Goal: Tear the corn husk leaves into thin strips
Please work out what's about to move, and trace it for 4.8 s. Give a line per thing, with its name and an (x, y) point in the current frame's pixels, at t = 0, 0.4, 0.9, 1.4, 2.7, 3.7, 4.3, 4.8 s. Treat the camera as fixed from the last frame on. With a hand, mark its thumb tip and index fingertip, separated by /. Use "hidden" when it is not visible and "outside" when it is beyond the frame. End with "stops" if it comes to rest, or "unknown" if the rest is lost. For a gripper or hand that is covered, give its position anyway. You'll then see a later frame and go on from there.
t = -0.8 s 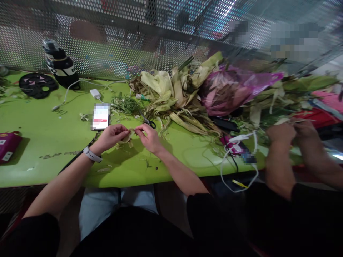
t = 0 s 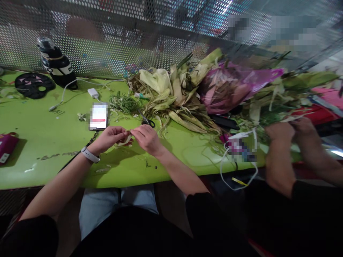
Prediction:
right hand: (133, 135)/(129, 132) (131, 139)/(127, 135) (130, 135)/(135, 137) (130, 134)/(131, 137) (132, 132)/(133, 135) (132, 140)/(130, 135) stops

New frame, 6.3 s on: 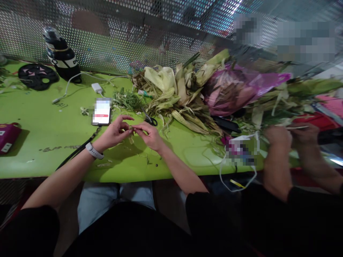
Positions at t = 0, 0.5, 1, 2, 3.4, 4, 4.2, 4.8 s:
left hand: (133, 132)/(133, 121) (134, 132)/(132, 120) (134, 134)/(133, 119) (134, 130)/(133, 130) (133, 127)/(132, 132) (134, 129)/(133, 130) (135, 131)/(131, 130) (134, 132)/(132, 132)

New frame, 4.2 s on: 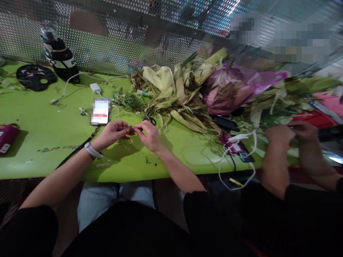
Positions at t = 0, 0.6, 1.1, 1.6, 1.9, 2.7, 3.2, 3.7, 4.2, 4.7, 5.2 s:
small pale corn husk piece: (130, 131) (130, 133) (130, 132) (131, 133) (132, 132) (126, 130) stops
black-handled scissors: (147, 118) (147, 118) (147, 118) (147, 118) (147, 118) (147, 120) (148, 124) (140, 129) stops
left hand: (133, 131)/(130, 129) (132, 131)/(131, 132) (131, 130)/(131, 132) (133, 130)/(133, 134) (132, 132)/(132, 135) (127, 123)/(126, 126) stops
right hand: (134, 129)/(134, 130) (133, 131)/(133, 131) (136, 129)/(132, 126) (133, 130)/(133, 131) (135, 128)/(132, 128) (149, 125)/(152, 124) (148, 128)/(149, 125) (141, 137)/(142, 132) (141, 138)/(142, 133) (140, 134)/(143, 131) (138, 136)/(141, 133)

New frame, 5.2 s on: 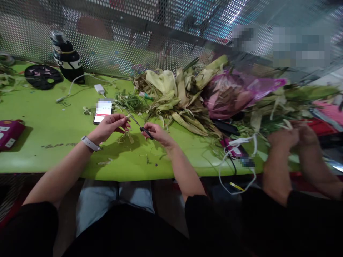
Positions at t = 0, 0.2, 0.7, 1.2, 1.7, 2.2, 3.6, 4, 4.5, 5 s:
small pale corn husk piece: (127, 127) (128, 128) (128, 128) (128, 127) (134, 130) (133, 131) (126, 131) (127, 128) (132, 130) (135, 129)
black-handled scissors: (141, 128) (142, 128) (142, 128) (146, 125) (143, 120) stops
left hand: (128, 120)/(127, 123) (129, 122)/(128, 125) (129, 122)/(128, 125) (129, 121)/(128, 125) (133, 130)/(133, 132) (135, 129)/(135, 134) (130, 137)/(127, 129) (128, 135)/(123, 125) (130, 132)/(128, 125) (132, 129)/(132, 124)
right hand: (140, 135)/(143, 132) (140, 134)/(144, 132) (139, 136)/(144, 132) (147, 129)/(152, 128) (140, 127)/(135, 121) (139, 131)/(133, 131) (140, 124)/(140, 127) stops

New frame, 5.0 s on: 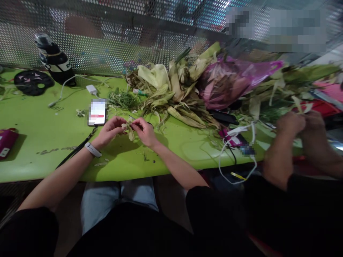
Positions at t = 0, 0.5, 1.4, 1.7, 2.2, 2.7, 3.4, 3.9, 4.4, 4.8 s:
left hand: (126, 129)/(125, 123) (126, 128)/(122, 121) (127, 130)/(125, 125) (127, 131)/(124, 126) (128, 132)/(125, 125) (128, 131)/(126, 127) (131, 134)/(130, 131) (131, 133)/(129, 130) (130, 133)/(129, 129) (130, 131)/(126, 127)
right hand: (131, 125)/(132, 126) (132, 124)/(132, 126) (131, 127)/(132, 127) (130, 128)/(132, 129) (130, 129)/(131, 129) (131, 130)/(130, 131) (133, 132)/(131, 134) (133, 134)/(130, 134) (129, 129)/(134, 132) (129, 126)/(133, 130)

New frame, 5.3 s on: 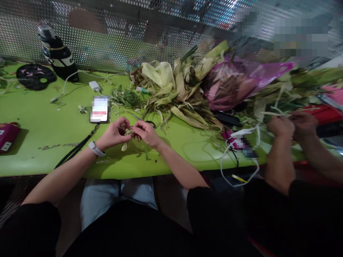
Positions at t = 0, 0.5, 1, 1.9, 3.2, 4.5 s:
small pale corn husk piece: (127, 134) (128, 132) (128, 132) (123, 134) (119, 140) (122, 114)
left hand: (133, 138)/(127, 129) (133, 135)/(127, 127) (134, 136)/(128, 128) (129, 134)/(127, 128) (128, 138)/(127, 135) (126, 120)/(128, 124)
right hand: (130, 128)/(134, 132) (132, 126)/(136, 130) (135, 129)/(131, 129) (131, 132)/(132, 131) (131, 140)/(130, 142) (135, 126)/(134, 127)

